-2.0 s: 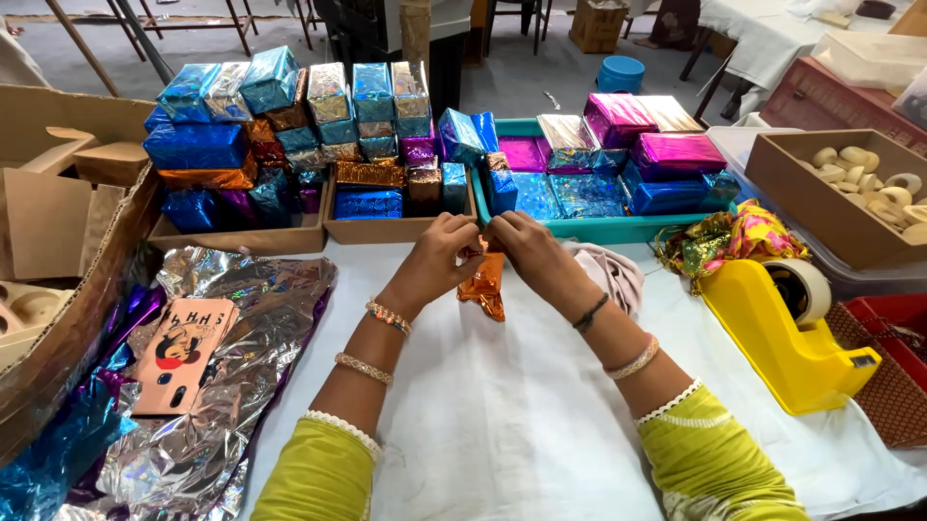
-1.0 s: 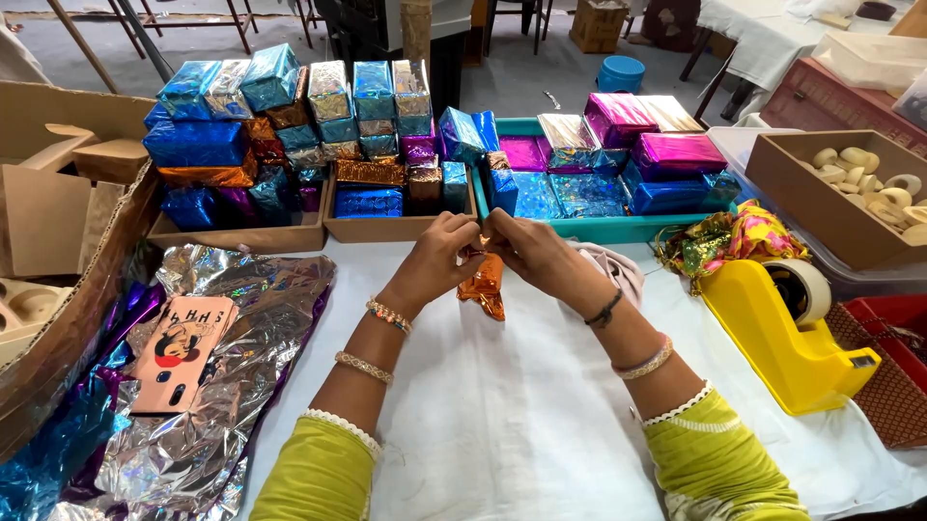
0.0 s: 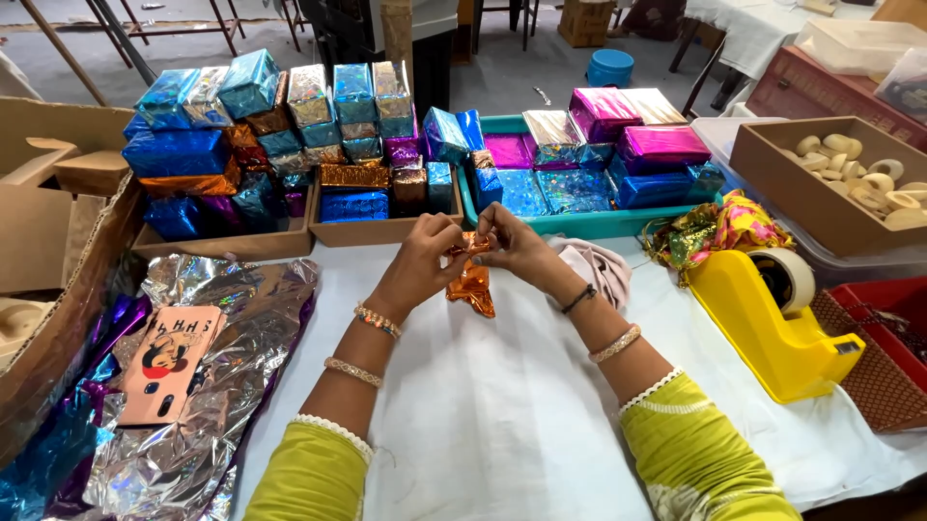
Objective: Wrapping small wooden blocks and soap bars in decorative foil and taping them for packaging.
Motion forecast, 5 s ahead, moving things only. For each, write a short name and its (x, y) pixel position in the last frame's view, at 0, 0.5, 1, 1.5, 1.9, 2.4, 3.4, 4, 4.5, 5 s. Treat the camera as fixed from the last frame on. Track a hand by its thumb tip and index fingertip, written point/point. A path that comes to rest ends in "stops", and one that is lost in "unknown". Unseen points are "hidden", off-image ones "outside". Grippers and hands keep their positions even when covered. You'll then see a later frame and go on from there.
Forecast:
orange foil-wrapped block: (469, 276) (466, 271) (437, 220) (461, 231) (461, 249) (464, 253) (467, 251) (461, 256) (457, 255) (453, 258)
left hand: (466, 257)/(459, 248) (475, 259)/(471, 213) (415, 211)/(409, 196) (453, 250)/(448, 227) (458, 259)/(456, 228) (467, 269)/(465, 230) (471, 270)/(470, 237) (468, 248)/(463, 235) (465, 249)/(462, 225) (460, 243)/(457, 231)
right hand: (472, 262)/(483, 235) (476, 271)/(481, 240) (513, 205)/(484, 204) (483, 239)/(481, 199) (473, 246)/(471, 221) (476, 232)/(470, 224) (482, 229)/(481, 218) (475, 235)/(478, 227) (472, 240)/(477, 233) (462, 242)/(475, 220)

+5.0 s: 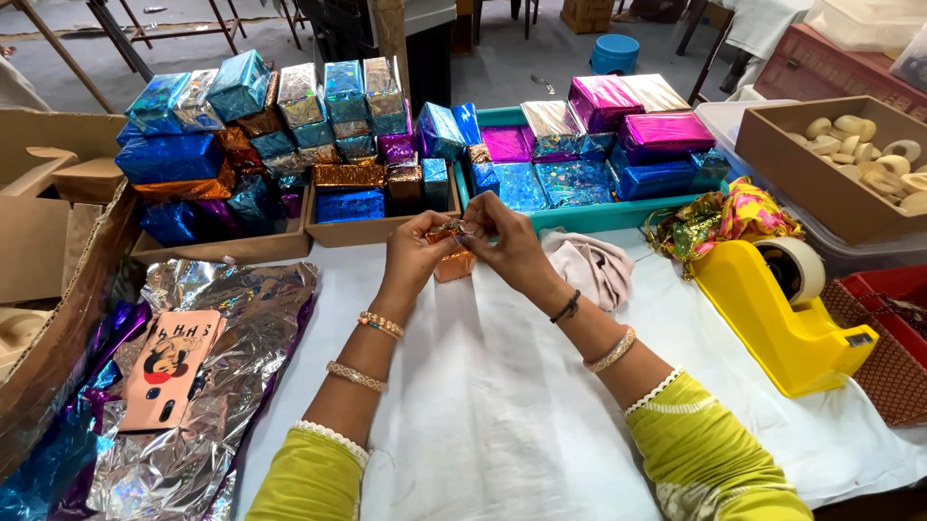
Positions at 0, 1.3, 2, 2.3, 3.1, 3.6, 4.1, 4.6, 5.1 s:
right hand: (459, 239)/(472, 216) (462, 238)/(474, 212) (469, 234)/(462, 225) (469, 241)/(461, 232) (469, 244)/(458, 231) (478, 228)/(476, 220) (512, 208)/(502, 200) (818, 329)/(817, 309) (832, 296)/(835, 298)

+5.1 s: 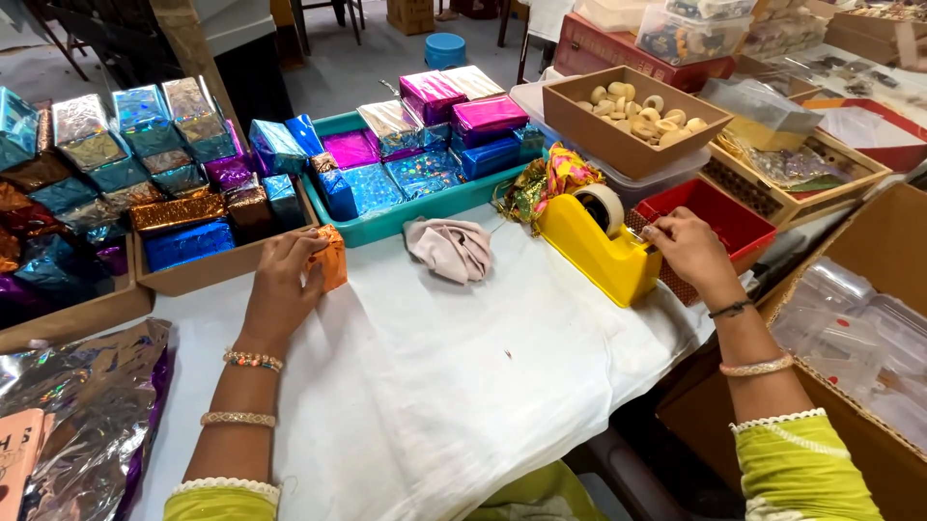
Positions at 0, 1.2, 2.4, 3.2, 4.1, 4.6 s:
strip of clear tape: (640, 236) (657, 249) (566, 281) (323, 234) hidden hidden
right hand: (647, 229)/(651, 231) (672, 243)/(680, 233) (572, 283)/(579, 276) (324, 235)/(340, 229) (332, 245)/(335, 230) (340, 246)/(333, 219)

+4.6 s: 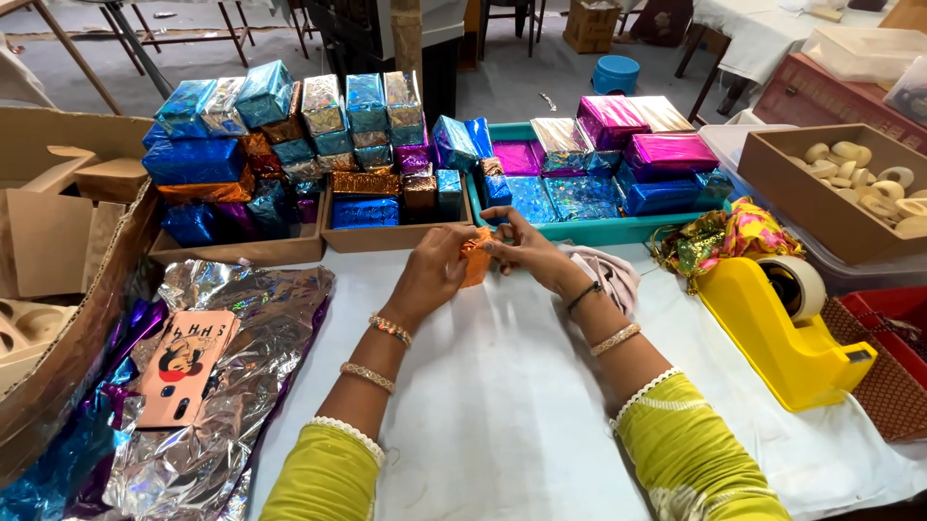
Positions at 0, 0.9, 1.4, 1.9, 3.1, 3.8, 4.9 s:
orange foil-wrapped block: (474, 258) (478, 252) (453, 252) (339, 188) (297, 202) stops
left hand: (465, 259)/(475, 235) (468, 272)/(471, 222) (438, 247)/(434, 227) (336, 185)/(314, 160) (264, 180)/(255, 159) (42, 264)/outside outside
right hand: (485, 245)/(484, 219) (494, 248)/(493, 227) (482, 257)/(478, 230) (471, 280)/(468, 282) stops

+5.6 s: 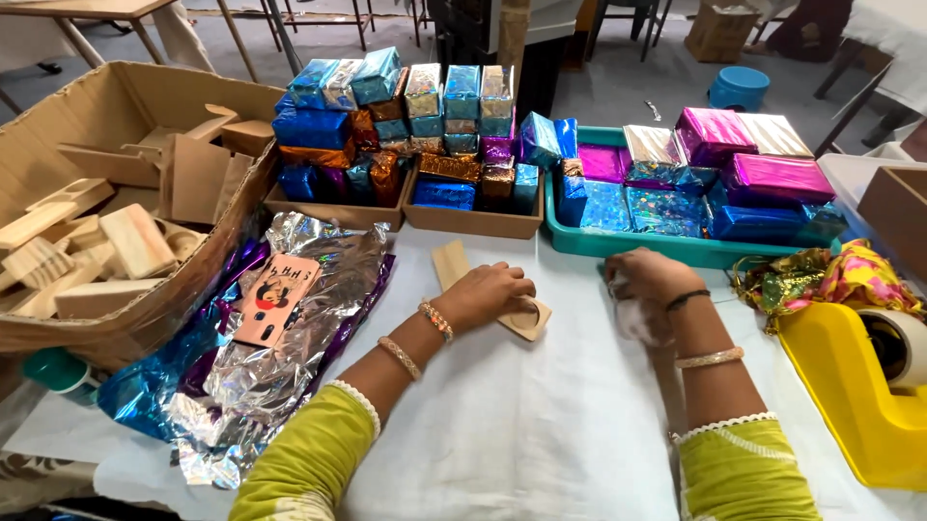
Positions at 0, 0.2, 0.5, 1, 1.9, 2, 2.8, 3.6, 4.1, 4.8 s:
pale pink cloth: (642, 307) (596, 292) (541, 331) (538, 333) (540, 333) (541, 333) (538, 333) (542, 335) (546, 338) (568, 279)
phone in pink cartoon case: (277, 300) (277, 300) (277, 300) (289, 285) (272, 257) (266, 262) (255, 268) (252, 271) (284, 293) (282, 307)
wooden box with swivel lid: (495, 292) (513, 293) (491, 286) (491, 286) (491, 286) (491, 286) (491, 286) (491, 286) (491, 286) (522, 303)
left hand: (529, 307)/(521, 299) (519, 294)/(514, 282) (334, 252)/(332, 254) (297, 309)/(275, 285) (263, 287)/(261, 276) (259, 284)/(256, 272) (230, 291)/(238, 265) (232, 287)/(236, 271) (292, 316)/(294, 297) (492, 323)/(509, 258)
right hand: (619, 294)/(610, 271) (575, 265)/(572, 252) (511, 335)/(508, 298) (512, 337)/(504, 292) (512, 336)/(505, 291) (512, 335)/(503, 289) (514, 332)/(504, 298) (528, 340)/(519, 298) (529, 340)/(514, 313) (558, 268)/(567, 249)

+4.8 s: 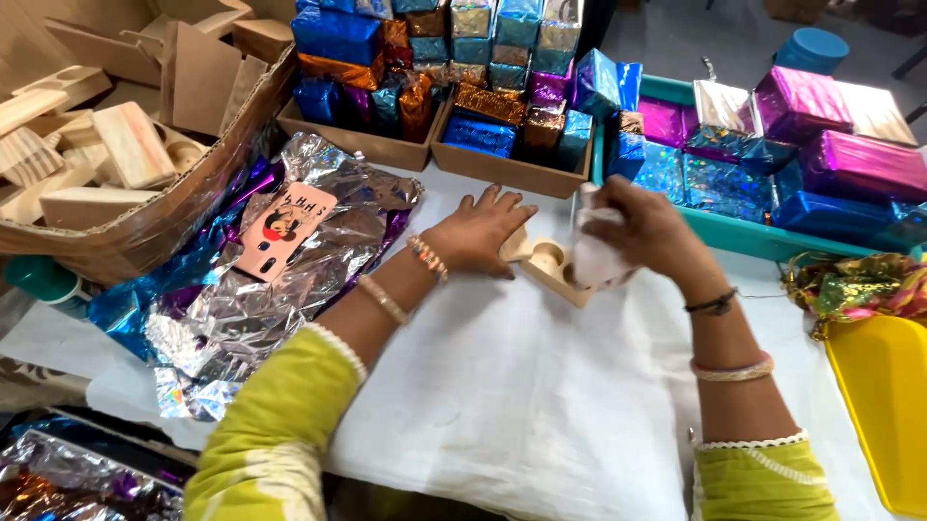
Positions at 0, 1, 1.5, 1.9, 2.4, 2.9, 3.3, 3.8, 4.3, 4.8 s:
pale pink cloth: (598, 243) (594, 257) (570, 219) (564, 225) (583, 236) (568, 239) (610, 233) (625, 257) (642, 258) (584, 266)
wooden box with swivel lid: (539, 260) (528, 248) (556, 254) (579, 253) (574, 262) (559, 258) (557, 246) (560, 250) (559, 252) (551, 247)
left hand: (504, 277)/(533, 210) (524, 271)/(530, 204) (543, 276)/(552, 195) (561, 258)/(561, 184) (571, 275)/(567, 193) (567, 263)/(567, 192) (546, 249)/(552, 192) (534, 249)/(538, 224) (536, 243)/(534, 216) (535, 237)/(530, 228)
right hand: (588, 229)/(602, 209) (531, 244)/(540, 238) (569, 193)/(579, 201) (580, 188)/(561, 188) (587, 192)/(560, 202) (568, 214)/(565, 205) (623, 200)/(622, 206) (606, 222)/(630, 240) (622, 221)/(622, 230) (561, 225)/(571, 210)

